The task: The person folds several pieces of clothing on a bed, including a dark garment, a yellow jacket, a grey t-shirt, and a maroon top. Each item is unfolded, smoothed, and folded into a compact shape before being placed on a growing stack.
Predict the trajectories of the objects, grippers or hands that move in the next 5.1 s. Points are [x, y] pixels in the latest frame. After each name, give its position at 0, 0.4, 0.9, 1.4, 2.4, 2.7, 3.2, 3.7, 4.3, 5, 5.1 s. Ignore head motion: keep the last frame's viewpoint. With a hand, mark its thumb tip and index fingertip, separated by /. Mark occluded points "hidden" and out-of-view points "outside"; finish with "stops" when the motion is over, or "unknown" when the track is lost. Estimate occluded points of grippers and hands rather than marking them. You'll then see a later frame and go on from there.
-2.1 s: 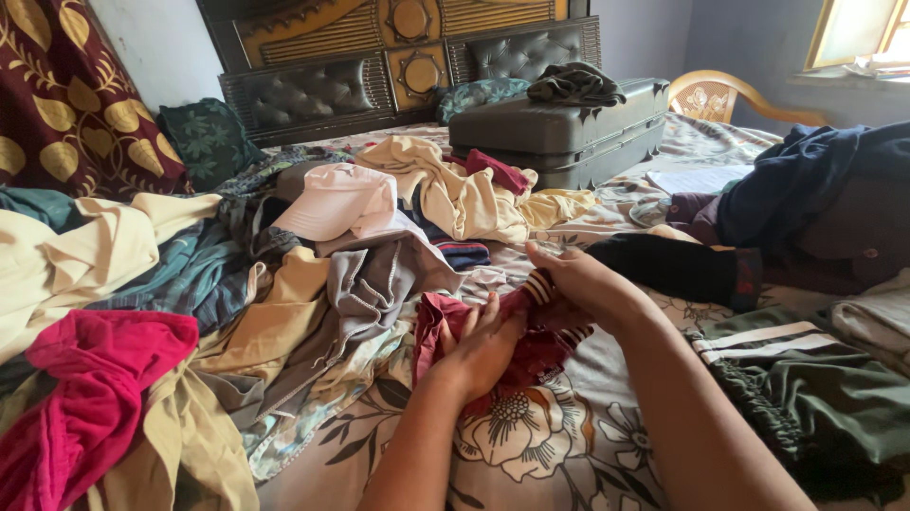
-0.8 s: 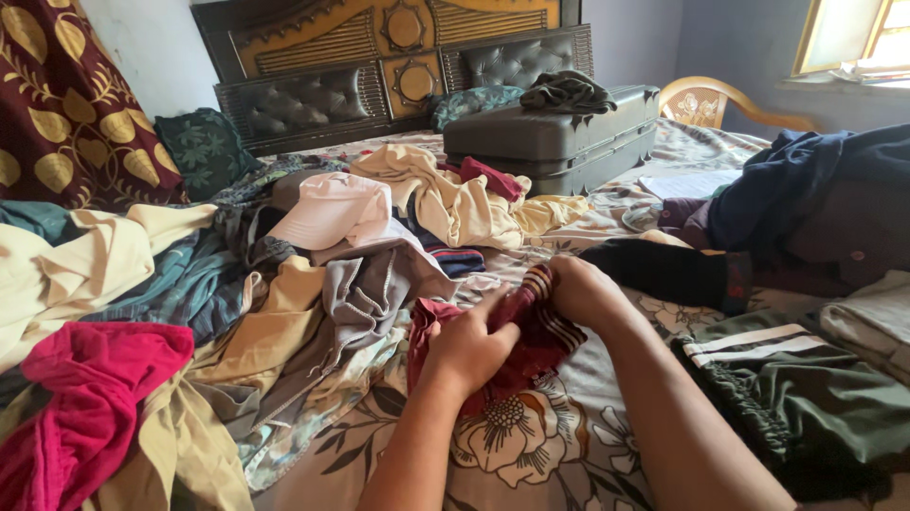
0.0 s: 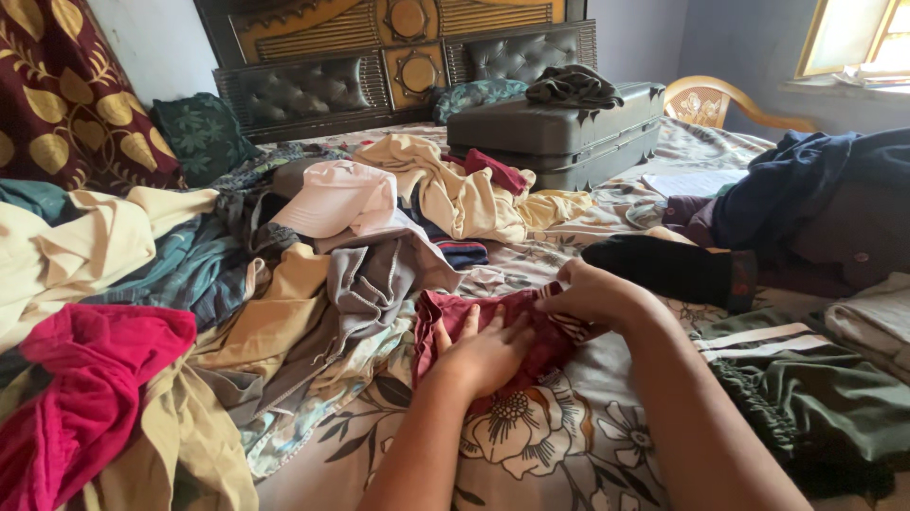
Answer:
maroon garment with striped trim: [498, 334] [500, 336] [498, 343] [491, 345] [504, 341] [503, 338] [494, 343] [472, 357] [480, 359] [476, 357] [481, 347]
left hand: [526, 334]/[522, 312] [521, 326]/[500, 295] [524, 354]/[514, 306] [516, 345]/[501, 293] [527, 362]/[481, 304] [527, 363]/[479, 303] [527, 367]/[480, 306] [442, 282]/[441, 278] [514, 303]/[468, 269] [491, 285]/[466, 282] [494, 278]/[472, 272]
right hand: [538, 307]/[559, 282] [543, 303]/[551, 264] [455, 313]/[487, 278] [474, 324]/[511, 295] [543, 256]/[572, 278] [539, 264]/[562, 293] [497, 301]/[491, 266] [461, 292]/[459, 298] [500, 280]/[488, 286] [477, 301]/[470, 309] [487, 282]/[475, 292]

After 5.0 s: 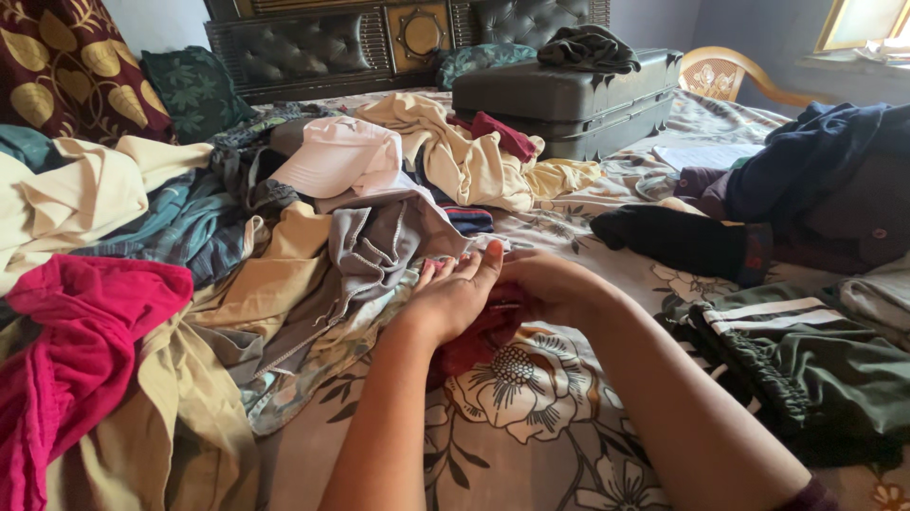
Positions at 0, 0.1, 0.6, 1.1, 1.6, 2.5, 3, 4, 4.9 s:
maroon garment with striped trim: [481, 324] [487, 313] [525, 256] [492, 250] [487, 220] [505, 215] [479, 209] [511, 222] [484, 208]
left hand: [501, 249]/[472, 247] [505, 242]/[479, 237] [562, 330]/[497, 197] [480, 209]/[487, 209] [445, 228]/[453, 215] [465, 218]/[467, 209] [415, 207]/[434, 197] [499, 256]/[484, 217] [424, 206]/[453, 200]
right hand: [484, 267]/[476, 275] [495, 247]/[482, 257] [537, 209]/[515, 219] [488, 217]/[465, 197] [519, 195]/[525, 168] [549, 178]/[535, 177] [546, 183]/[529, 188] [549, 199]/[544, 203] [500, 231]/[491, 168]

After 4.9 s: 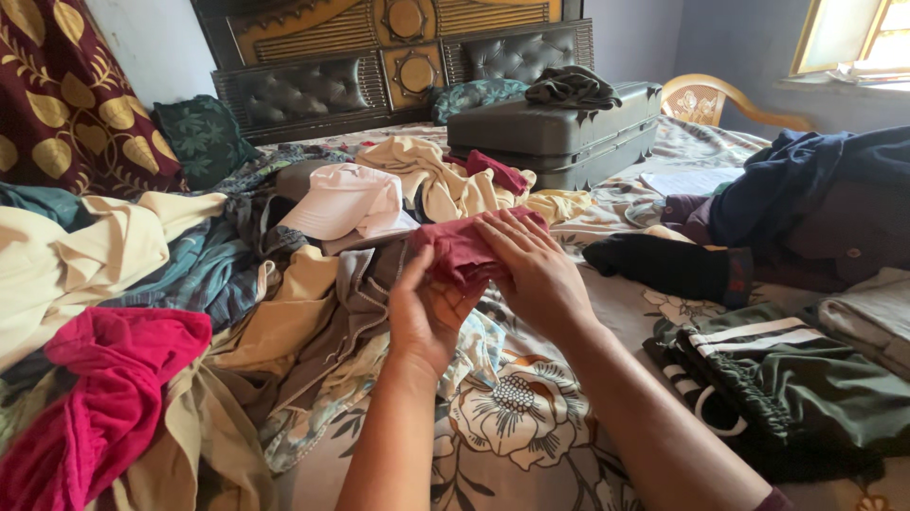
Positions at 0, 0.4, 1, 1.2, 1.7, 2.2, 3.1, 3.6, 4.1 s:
maroon garment with striped trim: [476, 247] [500, 216] [536, 266] [536, 265] [568, 299] outside outside outside outside
left hand: [421, 247]/[448, 239] [414, 249]/[437, 226] [498, 334]/[481, 276] [511, 351]/[491, 293] [537, 395]/[504, 321] [607, 403]/[552, 352] outside/[897, 330] stops
right hand: [493, 267]/[481, 212] [513, 248]/[515, 224] [537, 276]/[549, 261] [532, 291]/[550, 263] [577, 340]/[585, 297] outside outside outside outside

